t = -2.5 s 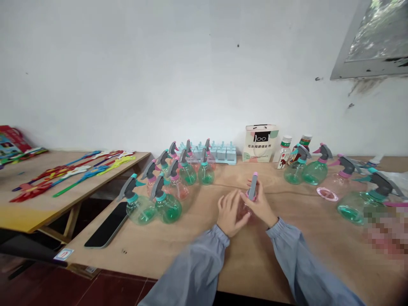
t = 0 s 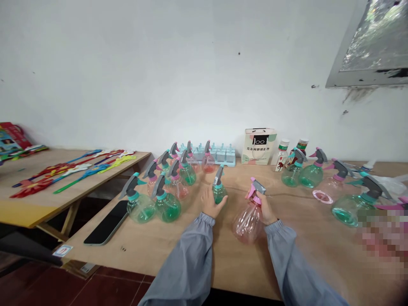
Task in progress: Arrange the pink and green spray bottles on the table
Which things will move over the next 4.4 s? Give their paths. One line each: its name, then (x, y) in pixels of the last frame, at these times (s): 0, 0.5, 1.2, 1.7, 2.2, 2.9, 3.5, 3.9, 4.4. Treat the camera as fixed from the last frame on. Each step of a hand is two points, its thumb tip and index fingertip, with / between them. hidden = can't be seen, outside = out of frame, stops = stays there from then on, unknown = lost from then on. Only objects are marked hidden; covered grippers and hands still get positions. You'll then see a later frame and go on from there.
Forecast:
pink spray bottle: (249, 217) (248, 220) (310, 195) (308, 184) stops
green spray bottle: (218, 190) (218, 189) (219, 190) (220, 191) (242, 203) (250, 204) (247, 214) stops
pink spray bottle: (208, 162) (208, 162) (208, 162) (208, 162) (208, 162) (208, 158) (210, 187) stops
left hand: (225, 195)/(213, 182) (225, 196)/(213, 182) (224, 196)/(214, 181) (226, 198)/(215, 183) (246, 213)/(237, 194) (217, 162)/(212, 156) (220, 194)/(218, 183) stops
right hand: (254, 190)/(248, 194) (254, 191)/(246, 195) (304, 189)/(318, 187) (299, 185)/(320, 180) (247, 198)/(255, 178) (248, 198)/(247, 186) (251, 194)/(247, 191) (251, 194)/(246, 193) (253, 193)/(250, 192)

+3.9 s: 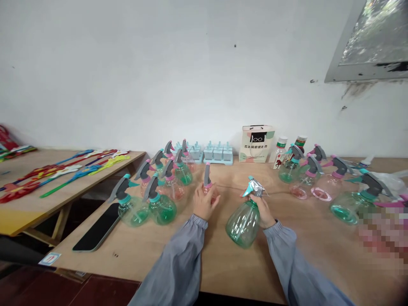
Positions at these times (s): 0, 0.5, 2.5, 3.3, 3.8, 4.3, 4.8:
green spray bottle: (244, 219) (245, 217) (329, 210) (327, 201) stops
pink spray bottle: (208, 189) (208, 189) (208, 188) (209, 189) (238, 202) (245, 206) (247, 218)
green spray bottle: (162, 206) (162, 206) (162, 206) (162, 206) (162, 206) (157, 204) (206, 199)
left hand: (217, 195)/(214, 184) (217, 196)/(214, 184) (217, 196)/(216, 185) (218, 196)/(216, 184) (241, 226)/(245, 210) (169, 196)/(141, 198) (211, 196)/(203, 189)
right hand: (249, 194)/(243, 193) (251, 193)/(247, 191) (331, 193)/(335, 190) unknown

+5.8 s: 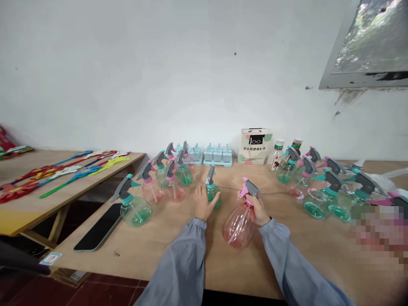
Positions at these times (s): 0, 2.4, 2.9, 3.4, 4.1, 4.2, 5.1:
pink spray bottle: (240, 221) hidden (344, 227) stops
green spray bottle: (212, 193) (216, 196) (233, 204) (238, 209) (235, 214) (237, 217) (238, 218)
pink spray bottle: (174, 186) (174, 186) (174, 186) (171, 184) (202, 186) stops
left hand: (217, 192)/(207, 185) (220, 196)/(213, 183) (240, 216)/(229, 191) (184, 182)/(167, 174) (210, 191)/(198, 182) stops

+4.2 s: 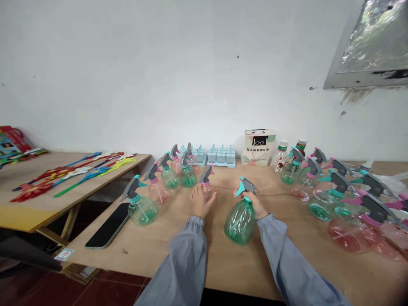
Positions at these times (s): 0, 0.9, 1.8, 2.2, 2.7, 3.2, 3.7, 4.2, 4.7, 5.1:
green spray bottle: (241, 218) (241, 219) (268, 198) (270, 197) (268, 188) (273, 170) stops
pink spray bottle: (206, 187) (206, 187) (206, 187) (206, 187) (207, 187) (209, 188) (223, 194) (236, 200) (245, 202) (241, 202)
green spray bottle: (187, 173) (187, 173) (187, 173) (187, 173) (187, 173) (187, 173) (187, 173) (187, 173) (186, 172) (206, 188)
left hand: (213, 191)/(202, 183) (213, 192)/(203, 182) (213, 192)/(203, 183) (213, 192)/(203, 182) (214, 192)/(204, 182) (216, 194)/(205, 184) (226, 201)/(220, 188) (225, 203)/(218, 185) (193, 173)/(181, 165) (209, 192)/(200, 182)
right hand: (243, 192)/(238, 191) (245, 194)/(240, 192) (265, 182)/(273, 176) (265, 192)/(281, 185) (264, 196)/(278, 189) (266, 176)/(281, 174) (248, 190)/(252, 184) (232, 195)/(240, 180) (245, 188)/(245, 191) (245, 180)/(241, 183)

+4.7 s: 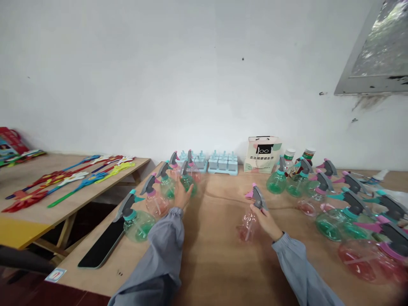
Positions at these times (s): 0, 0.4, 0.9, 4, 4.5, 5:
pink spray bottle: (249, 221) (245, 222) (245, 230) (290, 194) stops
green spray bottle: (187, 182) (207, 201) (212, 203) (241, 222) (249, 234) (242, 232)
pink spray bottle: (193, 170) (193, 170) (193, 170) hidden (206, 190) (210, 211)
left hand: (193, 183)/(181, 174) (210, 205)/(201, 194) (214, 208)/(205, 197) unknown
right hand: (250, 205)/(249, 206) (250, 197)/(246, 198) (244, 204)/(238, 204) (237, 217)/(235, 199) (252, 205)/(237, 198) (246, 206)/(237, 204)

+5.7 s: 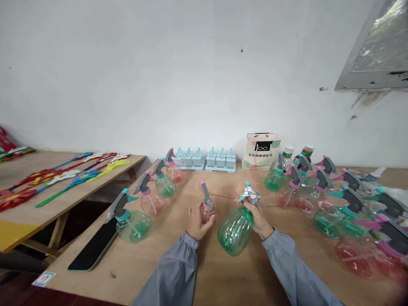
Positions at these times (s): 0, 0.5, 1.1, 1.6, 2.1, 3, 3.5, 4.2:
green spray bottle: (237, 227) (239, 235) (282, 228) (313, 223) (308, 215) stops
pink spray bottle: (207, 209) (207, 209) (207, 208) (208, 209) (209, 208) (239, 216) (249, 227) (245, 232)
green spray bottle: (132, 223) (132, 223) (132, 223) (132, 223) (132, 223) (132, 223) (169, 210) (206, 197)
left hand: (211, 215)/(206, 202) (210, 215)/(206, 202) (212, 214)/(206, 202) (212, 215)/(205, 201) (215, 215)/(206, 201) (136, 212)/(93, 215) unknown
right hand: (243, 202)/(238, 200) (240, 207)/(232, 204) (282, 215)/(286, 207) (314, 208)/(335, 205) (328, 221)/(341, 223) (233, 207)/(230, 196) (244, 196)/(238, 196) (237, 198)/(235, 200)

